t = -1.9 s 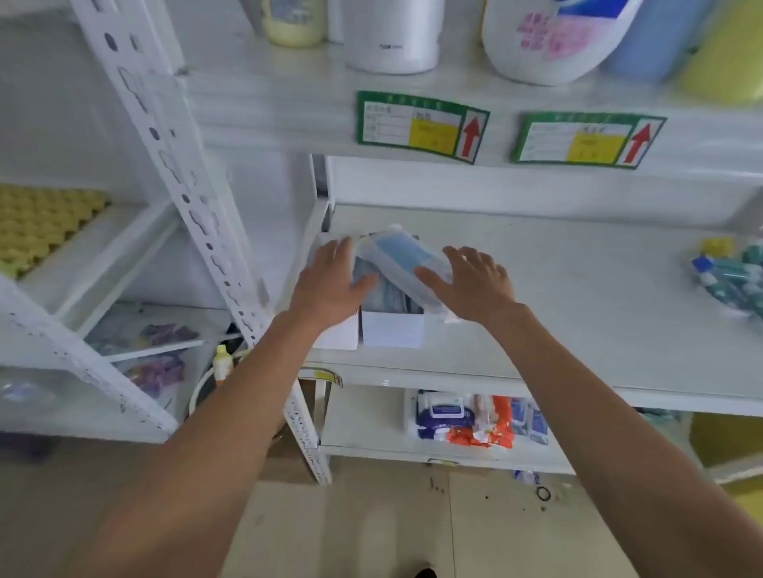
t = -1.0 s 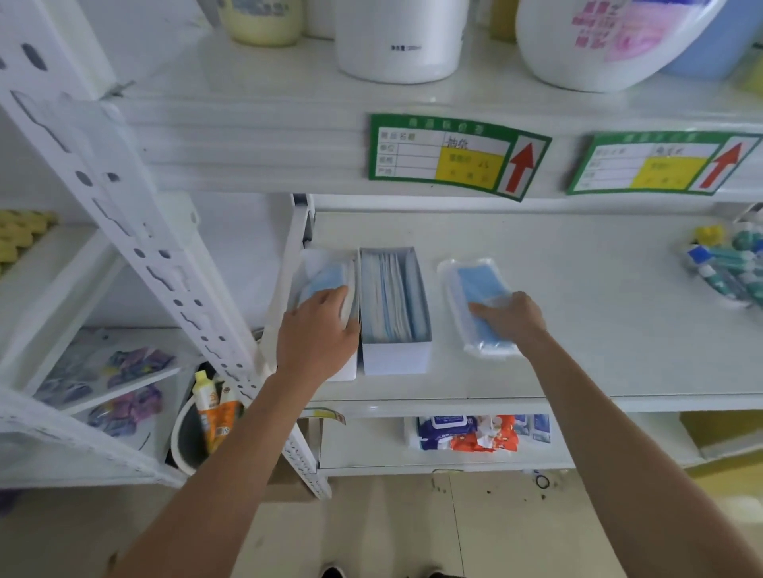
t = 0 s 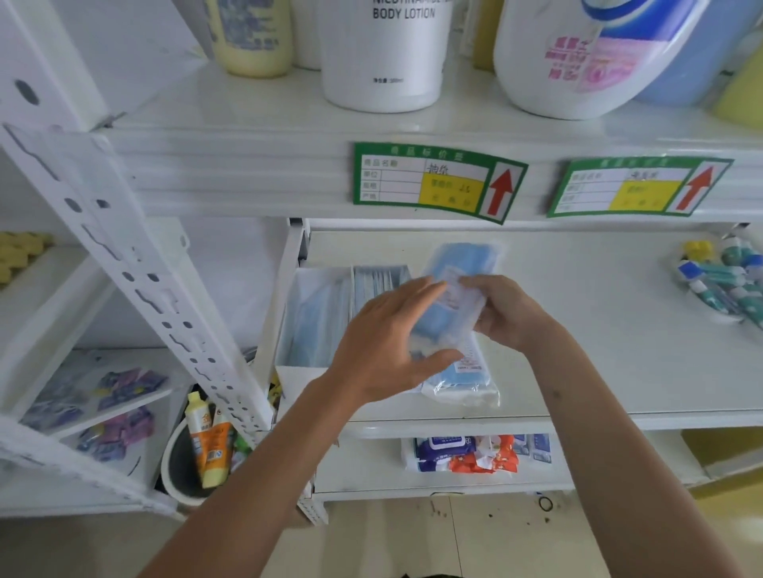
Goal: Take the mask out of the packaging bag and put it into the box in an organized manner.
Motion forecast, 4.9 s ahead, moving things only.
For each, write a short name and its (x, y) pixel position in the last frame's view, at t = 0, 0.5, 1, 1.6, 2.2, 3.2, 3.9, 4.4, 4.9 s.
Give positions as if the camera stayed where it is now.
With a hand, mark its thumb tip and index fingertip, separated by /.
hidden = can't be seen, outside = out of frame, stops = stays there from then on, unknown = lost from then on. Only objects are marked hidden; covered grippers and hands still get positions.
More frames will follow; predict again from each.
clear bag of blue masks: (453, 296) (458, 342) (469, 341) stops
stack of wrapped blue masks: (312, 328) (312, 328) (312, 328) (305, 308) (303, 313) (302, 315) (283, 307) (325, 275) (358, 283)
left hand: (454, 346)/(439, 283) (351, 336)/(350, 318) (329, 353)/(327, 348) (308, 354)/(308, 340) (311, 362)/(313, 356) (313, 358)/(295, 314) (299, 358)/(297, 329) (330, 319)/(328, 276) (356, 326)/(354, 317)
right hand: (458, 285)/(447, 283) (463, 334)/(467, 335) (393, 308)/(383, 293) (347, 360)/(344, 358) (361, 365)/(354, 362) (394, 338)/(396, 328) (390, 340)/(400, 322) (400, 336)/(391, 322) (398, 320)/(397, 329)

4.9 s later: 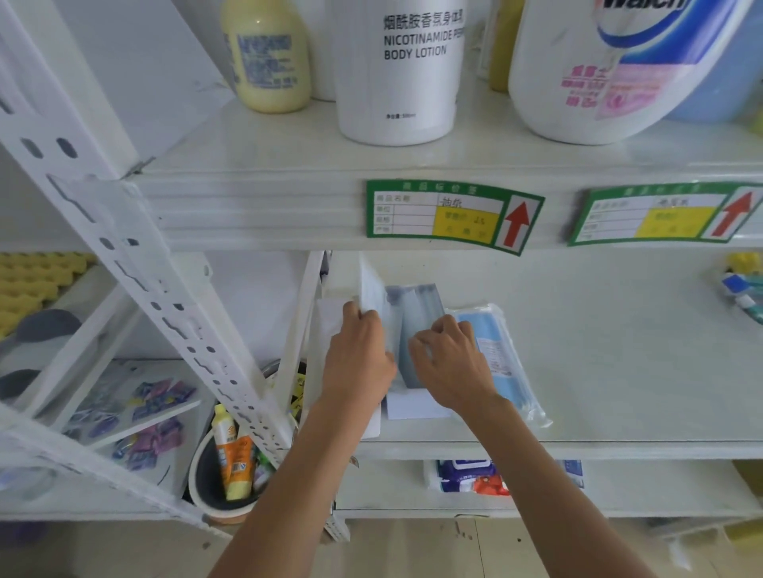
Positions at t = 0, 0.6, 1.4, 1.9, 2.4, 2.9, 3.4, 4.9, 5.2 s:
stack of wrapped blue masks: (376, 307) (390, 307) (388, 316) (390, 318) (386, 327) hidden hidden hidden hidden
left hand: (375, 346)/(373, 338) (404, 348)/(400, 347) (401, 365)/(407, 344) (403, 357)/(404, 337) (397, 366)/(389, 340) (390, 359)/(393, 351) (395, 358)/(390, 348) (398, 350)/(396, 356) (418, 346)/(395, 357)
right hand: (417, 340)/(417, 348) (423, 360)/(414, 340) (434, 355)/(420, 341) (441, 350)/(429, 335) (413, 359)/(428, 340) (430, 357)/(433, 328) (397, 357)/(415, 356) (431, 348)/(426, 338) (437, 358)/(422, 337)

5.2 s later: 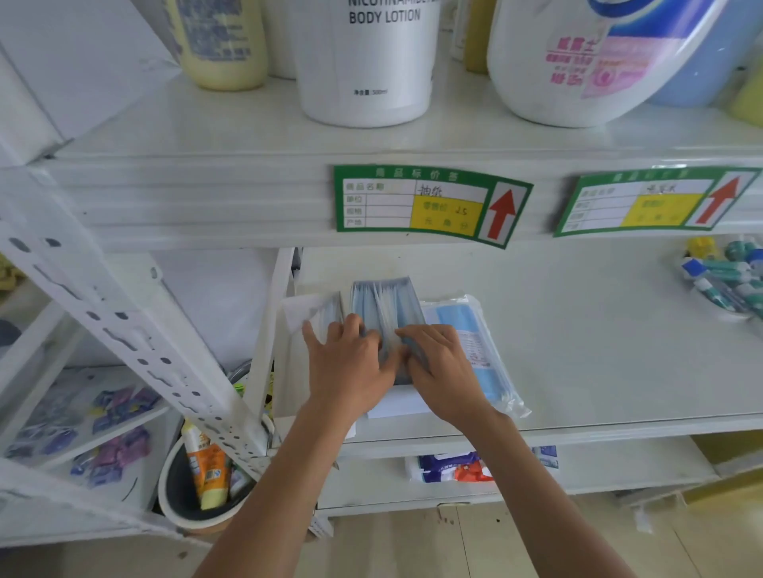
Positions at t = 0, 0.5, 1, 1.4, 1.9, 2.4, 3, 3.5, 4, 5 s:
stack of wrapped white masks: (387, 322) (385, 322) (381, 326) (381, 323) (380, 325) (379, 324) (351, 309) (298, 322) (303, 329) (304, 320)
left hand: (396, 342)/(373, 354) (393, 340)/(370, 355) (384, 354)/(368, 360) (405, 343)/(368, 358) (379, 356)/(365, 361) (379, 355)/(364, 362) (328, 323)/(328, 332) (297, 355)/(279, 324) (330, 364)/(312, 326) (324, 377)/(339, 338)
right hand: (416, 353)/(400, 333) (404, 361)/(403, 337) (427, 356)/(408, 340) (405, 362)/(410, 338) (434, 358)/(415, 333) (424, 355)/(411, 329) (403, 355)/(399, 320) (339, 392)/(333, 377) (348, 385)/(341, 380) (368, 375)/(376, 347)

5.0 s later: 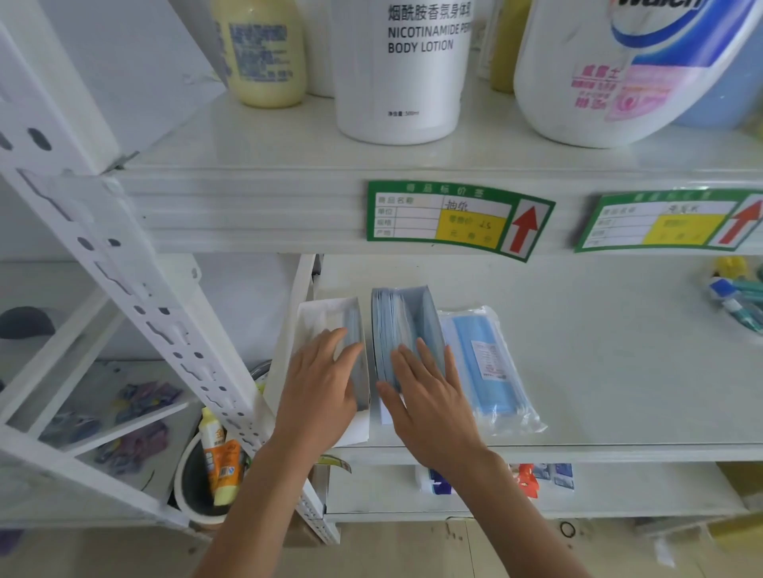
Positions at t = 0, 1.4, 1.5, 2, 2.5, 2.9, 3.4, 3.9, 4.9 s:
stack of wrapped white masks: (324, 324) (308, 340) stops
wrapped white mask: hidden (405, 333) (405, 333) (405, 333) (405, 333) (405, 333) (415, 331) (414, 333) (402, 308)
left hand: (341, 381)/(357, 343) (399, 371)/(399, 354) (398, 372)/(399, 355) (397, 370)/(397, 353) (393, 372)/(393, 369) (390, 371)/(389, 369) (391, 370)/(399, 369) (395, 367)/(403, 356) (344, 385)/(335, 382)
right hand: (384, 380)/(393, 354) (451, 370)/(428, 345) (450, 365)/(431, 344) (421, 368)/(411, 352) (434, 371)/(417, 361) (399, 368)/(422, 366) (433, 366)/(433, 390) (427, 368)/(426, 383) (455, 313)/(436, 317)

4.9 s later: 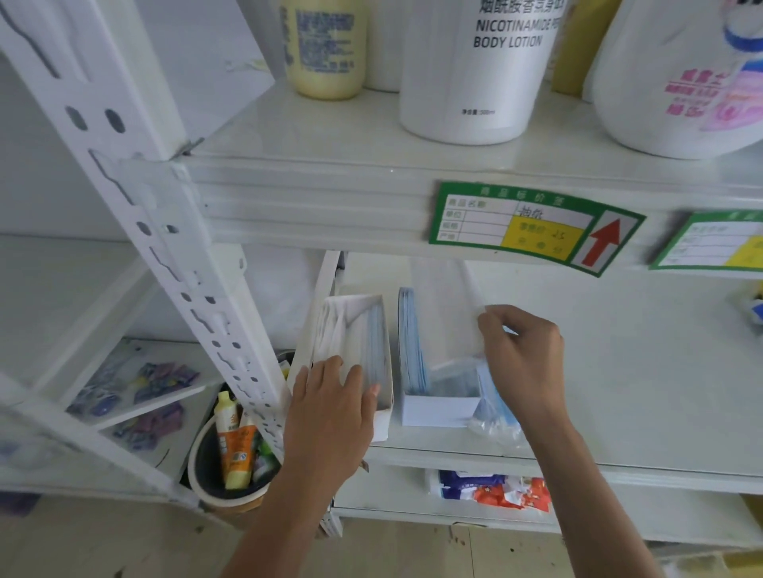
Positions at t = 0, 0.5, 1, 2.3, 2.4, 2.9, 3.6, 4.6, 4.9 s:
wrapped white mask: (448, 313) (352, 350) (336, 330) hidden hidden hidden hidden hidden hidden
stack of wrapped blue masks: (376, 346) (376, 346) (376, 346) (376, 346) (376, 346) (368, 331) (370, 337) (353, 330) (358, 340)
left hand: (369, 385)/(359, 380) (342, 381)/(347, 351) (348, 397)/(362, 346) (370, 388)/(371, 354) (369, 385)/(369, 365) (376, 387)/(370, 350) (368, 375)/(358, 363) (356, 352)/(365, 370) (356, 371)/(352, 364)
right hand: (490, 320)/(470, 323) (389, 336)/(405, 352) (358, 379)/(356, 402) (378, 386)/(378, 364) (377, 381)/(379, 369) (389, 382)/(381, 366) (382, 373)/(384, 365) (361, 387)/(360, 341) (377, 384)/(364, 368)

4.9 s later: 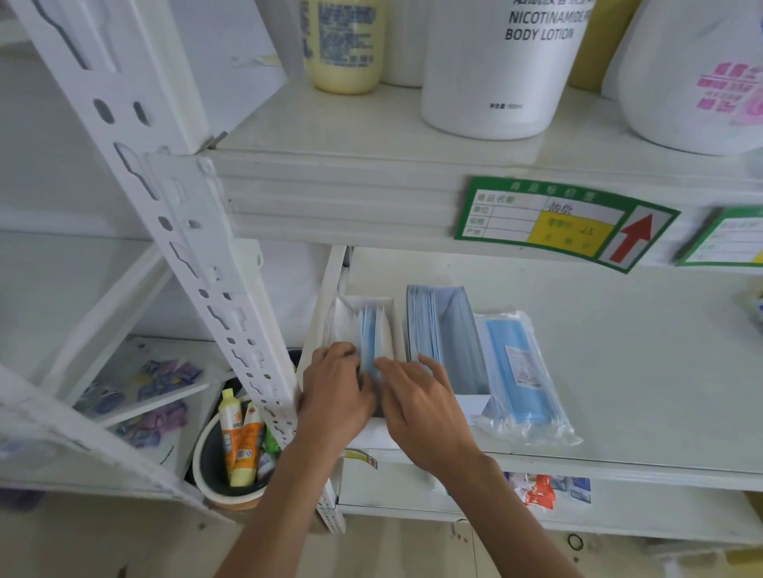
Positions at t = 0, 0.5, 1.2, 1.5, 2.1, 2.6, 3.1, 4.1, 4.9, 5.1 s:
stack of wrapped blue masks: (368, 337) (380, 343) (378, 343) (376, 343) (383, 336) (376, 337) (379, 332) (451, 324) (467, 323) (450, 328)
left hand: (365, 369)/(361, 361) (389, 384)/(369, 371) (388, 367)/(368, 372) (372, 369)/(363, 371) (366, 364)/(371, 380) (359, 361)/(352, 379) (363, 359)/(365, 358) (417, 333)/(415, 345) (434, 320)/(431, 336) (414, 322)/(413, 326)
right hand: (388, 381)/(375, 366) (409, 383)/(394, 366) (401, 378)/(398, 363) (398, 381)/(392, 363) (376, 387)/(388, 366) (409, 383)/(390, 358) (392, 394)/(386, 343) (481, 385)/(460, 357) (469, 378)/(461, 364) (477, 364)/(468, 352)

